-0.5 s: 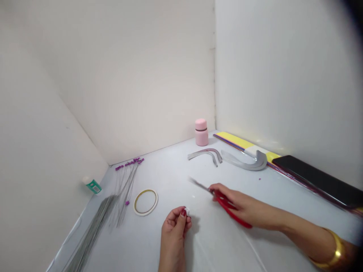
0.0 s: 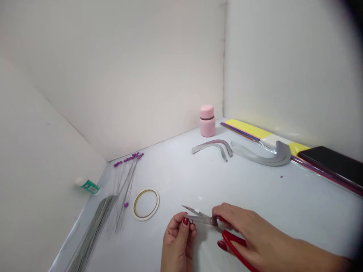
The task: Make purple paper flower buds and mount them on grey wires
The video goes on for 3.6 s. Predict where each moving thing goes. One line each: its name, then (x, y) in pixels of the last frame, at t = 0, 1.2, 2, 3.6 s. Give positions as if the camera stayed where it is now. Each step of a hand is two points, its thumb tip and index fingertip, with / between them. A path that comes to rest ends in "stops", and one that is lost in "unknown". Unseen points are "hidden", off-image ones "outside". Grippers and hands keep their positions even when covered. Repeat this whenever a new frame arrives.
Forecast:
red-handled scissors: (223, 230) (222, 231) (260, 173) (260, 173)
small pale paper piece: (191, 218) (196, 219) (207, 231) (211, 229)
left hand: (191, 219)/(186, 215) (198, 221)/(191, 219) (207, 228)/(203, 225) unknown
right hand: (224, 238)/(219, 232) (223, 242)/(222, 240) (222, 213)/(224, 220) (210, 222)/(218, 246)

